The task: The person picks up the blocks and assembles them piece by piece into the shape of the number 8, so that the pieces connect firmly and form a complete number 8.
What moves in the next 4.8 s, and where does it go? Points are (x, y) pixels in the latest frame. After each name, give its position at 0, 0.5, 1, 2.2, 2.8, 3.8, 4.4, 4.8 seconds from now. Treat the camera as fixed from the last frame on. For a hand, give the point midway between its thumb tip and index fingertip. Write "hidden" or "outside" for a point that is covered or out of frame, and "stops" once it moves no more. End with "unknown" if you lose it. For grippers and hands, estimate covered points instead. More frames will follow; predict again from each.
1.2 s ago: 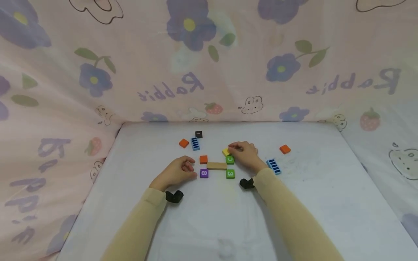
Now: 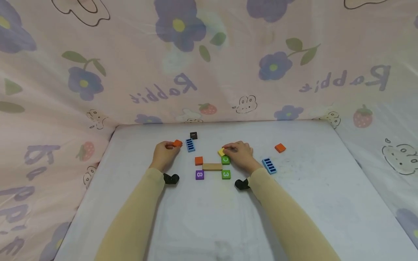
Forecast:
orange square block: (178, 144) (200, 146) (196, 147) (200, 151) stops
left hand: (178, 147) (200, 148) (196, 150) (199, 150) stops

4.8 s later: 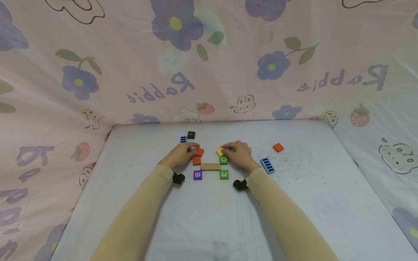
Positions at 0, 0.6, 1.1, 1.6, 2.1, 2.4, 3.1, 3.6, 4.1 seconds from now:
left hand: (200, 150) (199, 151) (199, 151) (200, 151) (200, 151) (200, 151) (200, 150) (185, 145) (185, 148)

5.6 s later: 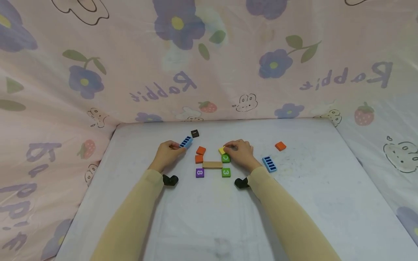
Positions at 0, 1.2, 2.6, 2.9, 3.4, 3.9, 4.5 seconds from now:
blue striped rectangular block: (186, 143) (212, 140) (211, 144) stops
left hand: (184, 149) (208, 145) (207, 144) (209, 143) (210, 144) (210, 146) (202, 149)

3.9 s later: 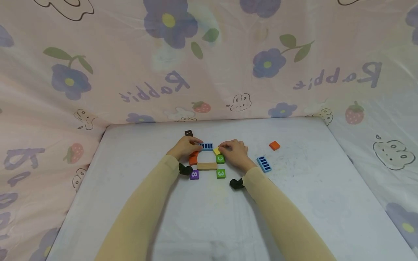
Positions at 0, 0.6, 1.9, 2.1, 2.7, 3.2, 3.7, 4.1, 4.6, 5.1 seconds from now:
left hand: (204, 146) (196, 150) (199, 148) (201, 147) (203, 147) (202, 147) (194, 148) (192, 148) (188, 133) (188, 134)

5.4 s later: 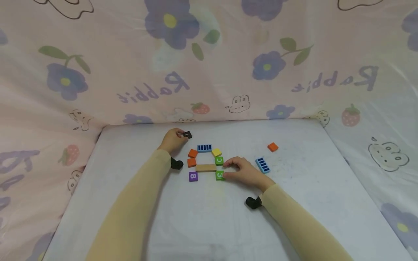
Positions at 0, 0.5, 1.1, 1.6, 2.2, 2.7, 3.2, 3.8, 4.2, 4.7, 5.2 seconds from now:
black square block: (187, 135) (183, 138) (184, 175) (192, 191) (195, 188) stops
left hand: (186, 136) (183, 140) (184, 177) (193, 194) stops
right hand: (225, 171) (224, 175) (223, 176) (224, 175) (223, 175) (223, 175) (223, 176) (247, 158) (275, 147) stops

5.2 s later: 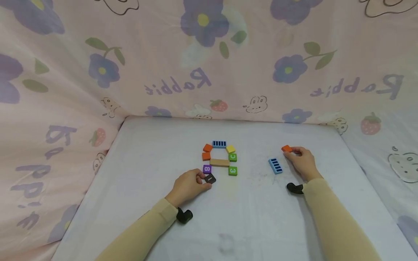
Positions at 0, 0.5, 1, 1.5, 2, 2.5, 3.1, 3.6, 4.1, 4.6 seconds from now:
orange square block: (287, 149) (283, 148) (257, 164) (236, 185) (233, 183) (232, 181) stops
right hand: (292, 151) (287, 151) (261, 166) (240, 187) (239, 187) (238, 185) stops

